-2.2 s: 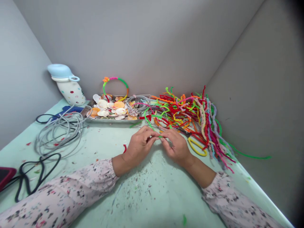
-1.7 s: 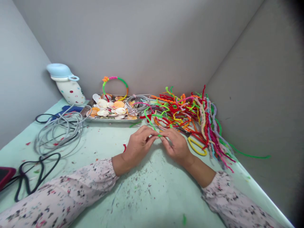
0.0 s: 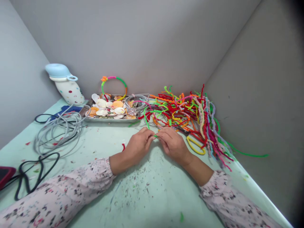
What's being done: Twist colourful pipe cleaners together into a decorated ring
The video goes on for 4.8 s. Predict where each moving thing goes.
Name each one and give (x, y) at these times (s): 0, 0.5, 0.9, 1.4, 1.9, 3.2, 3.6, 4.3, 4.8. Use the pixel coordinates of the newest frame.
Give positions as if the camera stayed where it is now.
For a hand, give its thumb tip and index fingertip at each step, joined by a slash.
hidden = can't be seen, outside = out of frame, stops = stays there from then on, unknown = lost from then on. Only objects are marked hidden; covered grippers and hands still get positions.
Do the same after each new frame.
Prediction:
green pipe cleaner: (146, 122) (146, 122) (146, 121) (147, 121) (150, 120) (150, 131) (147, 121) (135, 139) (141, 153)
left hand: (154, 138)/(155, 139) (155, 136)/(155, 141) (155, 137)/(155, 139) (155, 138)/(156, 137) (153, 139)/(155, 135) (152, 138)/(155, 136) (158, 145)/(163, 143) (156, 141)/(163, 137) (152, 135)/(158, 132)
right hand: (160, 139)/(154, 137) (161, 139)/(154, 137) (160, 140)/(155, 137) (161, 138)/(155, 136) (160, 140)/(155, 138) (167, 136)/(162, 132) (172, 133)/(168, 129) (167, 137)/(162, 134) (165, 138)/(160, 136)

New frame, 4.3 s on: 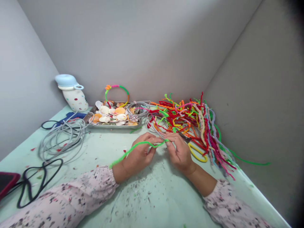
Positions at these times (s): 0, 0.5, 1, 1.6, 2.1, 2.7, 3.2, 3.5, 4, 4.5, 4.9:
green pipe cleaner: (137, 146) (143, 160) (143, 168) (144, 169) (138, 171) (132, 164) (134, 159) (135, 158) (134, 156) (135, 137) (135, 134)
left hand: (158, 147)/(164, 143) (153, 142)/(160, 138) (158, 143)/(160, 142) (157, 144)/(158, 145) (160, 145)/(158, 144) (158, 145)/(158, 146) (158, 147)/(158, 148) (159, 146)/(158, 146) (158, 146)/(157, 149) (157, 145)/(155, 150) (158, 144)/(153, 151)
right hand: (169, 144)/(164, 140) (166, 145)/(162, 142) (165, 146)/(160, 142) (164, 147)/(159, 145) (164, 146)/(160, 144) (164, 147)/(159, 145) (164, 149)/(160, 146) (164, 148)/(160, 145) (163, 149)/(158, 147) stops

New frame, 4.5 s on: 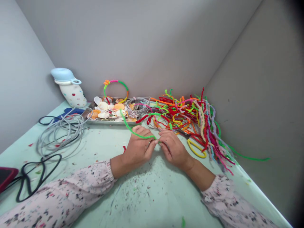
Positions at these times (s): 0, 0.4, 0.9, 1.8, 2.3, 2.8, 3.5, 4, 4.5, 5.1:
green pipe cleaner: (134, 133) (134, 130) (139, 122) (138, 122) (139, 121) (146, 118) (148, 118) (150, 115) (153, 114) (147, 119)
left hand: (157, 141)/(154, 145) (157, 140)/(152, 147) (156, 139)/(158, 137) (158, 139)/(161, 137) (157, 139)/(161, 137) (157, 139)/(160, 137) (155, 139)/(160, 139) stops

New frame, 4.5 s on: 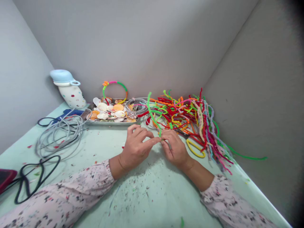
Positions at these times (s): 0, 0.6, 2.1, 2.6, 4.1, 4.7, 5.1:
green pipe cleaner: (151, 115) (146, 120) (143, 127) (142, 127) (141, 166) (140, 167) (138, 169)
grey cord ring with pipe cleaner wraps: (159, 125) (159, 125) (162, 125) (161, 125) (158, 130) stops

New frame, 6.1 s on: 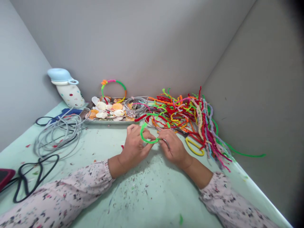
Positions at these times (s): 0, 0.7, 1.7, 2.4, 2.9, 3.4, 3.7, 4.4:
green pipe cleaner: (143, 138) (141, 124) (142, 123) (145, 119) (147, 119) (147, 118) (147, 119) (145, 121)

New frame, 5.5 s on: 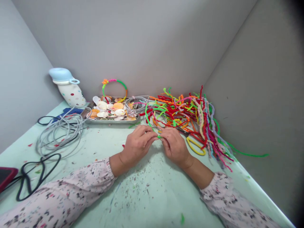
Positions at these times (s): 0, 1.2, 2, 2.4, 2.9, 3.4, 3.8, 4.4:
green pipe cleaner: (147, 120) (147, 119) (148, 124) (155, 118) (156, 116) (153, 132) (148, 128) (144, 151)
grey cord ring with pipe cleaner wraps: (161, 123) (160, 124) (159, 125) (160, 124) (159, 129) (159, 126) (160, 124) (160, 127)
left hand: (156, 139)/(158, 136) (156, 137)/(156, 138) (155, 138)/(154, 142) (150, 133)/(153, 127) (156, 141)/(161, 128) (157, 139)/(158, 135) (161, 152)/(164, 149) (155, 138)/(158, 134)
right hand: (163, 140)/(158, 138) (162, 140)/(157, 137) (161, 141)/(155, 138) (166, 134)/(162, 132) (166, 138)/(162, 135) (169, 135)/(165, 131) (173, 135)/(170, 131) (165, 139)/(161, 137)

